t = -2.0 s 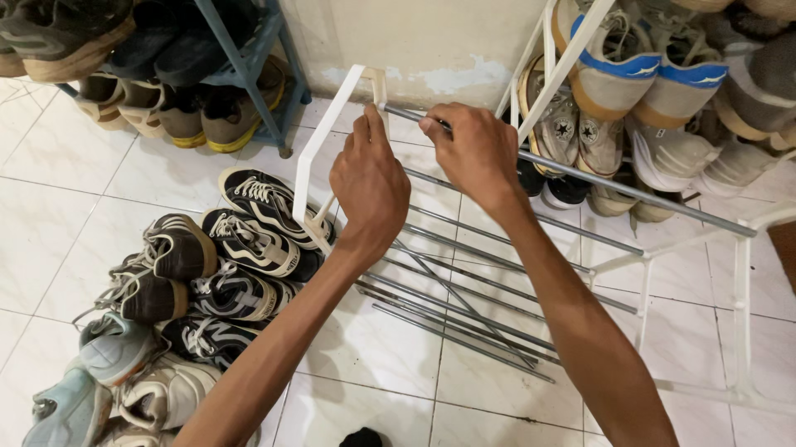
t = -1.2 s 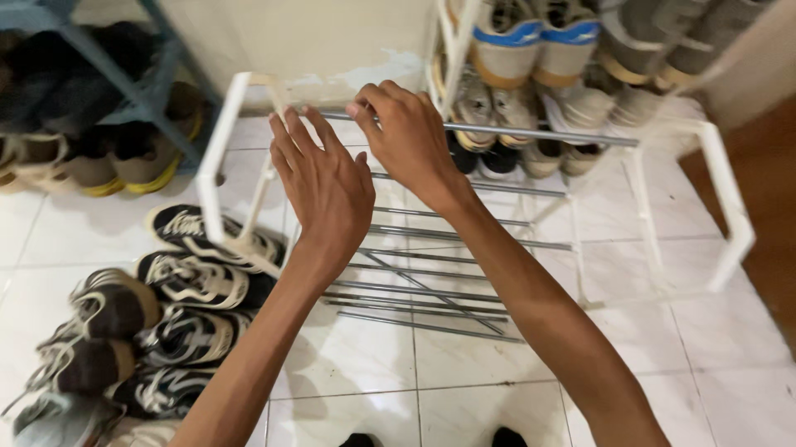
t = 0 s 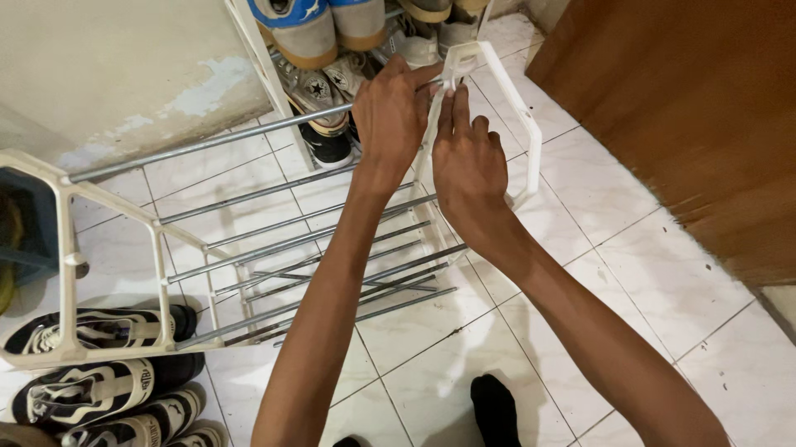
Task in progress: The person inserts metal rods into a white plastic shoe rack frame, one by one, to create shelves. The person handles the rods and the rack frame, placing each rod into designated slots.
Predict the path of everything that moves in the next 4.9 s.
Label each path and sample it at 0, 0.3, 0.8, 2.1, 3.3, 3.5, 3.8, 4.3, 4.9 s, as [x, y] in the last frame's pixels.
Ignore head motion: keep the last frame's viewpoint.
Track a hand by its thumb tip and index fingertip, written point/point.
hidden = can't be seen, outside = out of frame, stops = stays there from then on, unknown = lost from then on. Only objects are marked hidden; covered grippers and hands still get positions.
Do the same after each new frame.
white plastic shoe rack frame: [298, 217] [295, 217] [290, 222] [291, 227] [302, 225] [303, 230] [299, 237] [296, 258] [308, 269]
gray metal rod: [261, 129] [259, 131] [255, 137] [251, 142] [256, 146] [254, 150] [257, 149] [253, 157] [262, 154]
left hand: [432, 86]/[437, 66] [430, 88]/[437, 63] [430, 91]/[436, 67] [435, 95]/[419, 104] [397, 102]/[385, 107] [395, 102]/[385, 105] [395, 104]/[383, 104] [328, 168]/[336, 147] [301, 275]/[300, 274]
right hand: [459, 154]/[457, 97] [458, 156]/[455, 91] [458, 151]/[453, 91] [457, 124]/[461, 88] [452, 122]/[455, 88] [448, 122]/[456, 87] [434, 125]/[458, 85] [381, 203]/[383, 165] [405, 250]/[386, 243]

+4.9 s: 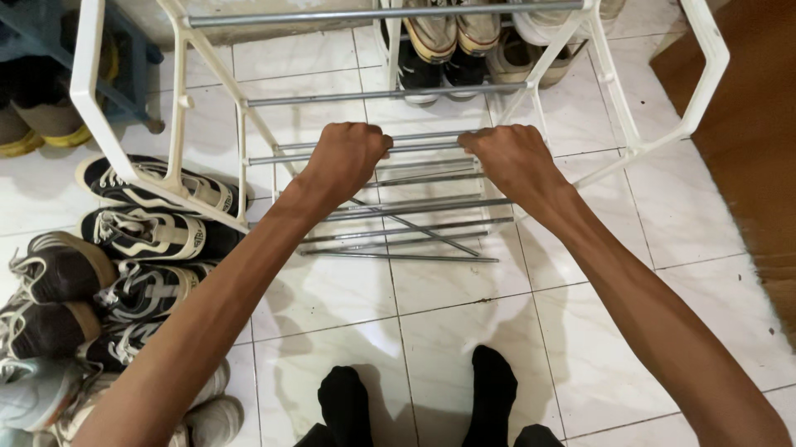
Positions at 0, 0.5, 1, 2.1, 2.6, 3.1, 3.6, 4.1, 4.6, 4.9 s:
white plastic shoe rack frame: [392, 143] [391, 137] [395, 142] [363, 132] stops
gray metal rod with dark spots: [404, 223] [404, 223] [404, 223] [404, 223] [408, 243] [419, 240] [384, 171] [368, 107] [408, 87] [425, 92]
left hand: [378, 154]/[377, 154] [367, 137]/[373, 139] [384, 141]/[389, 136] [421, 261]/[429, 247] [432, 255]/[446, 246] [458, 243]/[472, 231] [419, 199]/[436, 179] [364, 131]/[378, 110] [326, 124]/[346, 93] [350, 125]/[362, 93]
right hand: [483, 156]/[467, 145] [475, 134]/[458, 123] [471, 138]/[468, 122] [476, 259]/[482, 258] [471, 252]/[470, 241] [480, 241]/[483, 237] [465, 197]/[467, 190] [414, 123]/[437, 131] [448, 62]/[473, 84] [377, 114]/[382, 96]

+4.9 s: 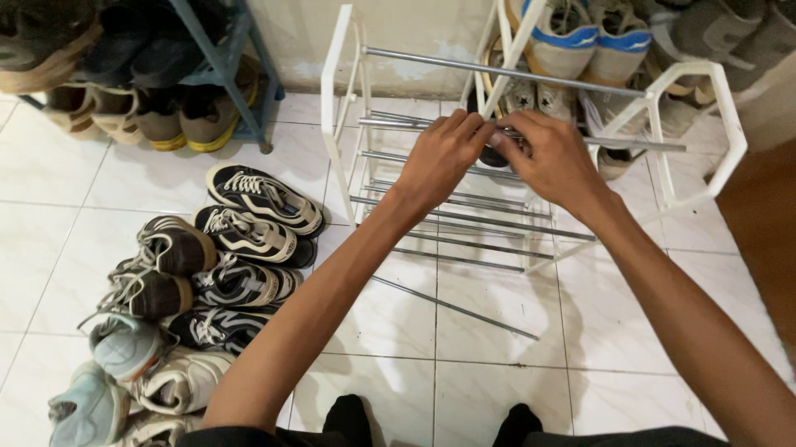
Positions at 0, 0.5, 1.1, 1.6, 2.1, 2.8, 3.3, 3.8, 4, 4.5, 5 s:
white plastic shoe rack frame: [485, 168] [484, 172] [492, 164] [493, 164] [490, 162] [499, 169] [502, 163] [503, 168] [504, 167] stops
gray metal rod with dark spots: [522, 135] [519, 128] [518, 125] [519, 128] [520, 126] [524, 128] [526, 130] [531, 120] [526, 123] [512, 127] [509, 123]
left hand: [468, 148]/[485, 126] [362, 145]/[342, 99] [348, 141]/[330, 90] [347, 152]/[324, 95] [337, 139]/[321, 91] [352, 123]/[339, 103] [350, 125]/[334, 96] stops
right hand: [497, 141]/[501, 130] [489, 127]/[492, 121] [467, 125]/[470, 120] [467, 128]/[472, 122] [466, 125]/[470, 120] [475, 123]/[477, 121] [469, 126]/[468, 136] [461, 120]/[468, 110] [457, 126]/[464, 118] [444, 120]/[443, 129] [440, 125]/[452, 119]

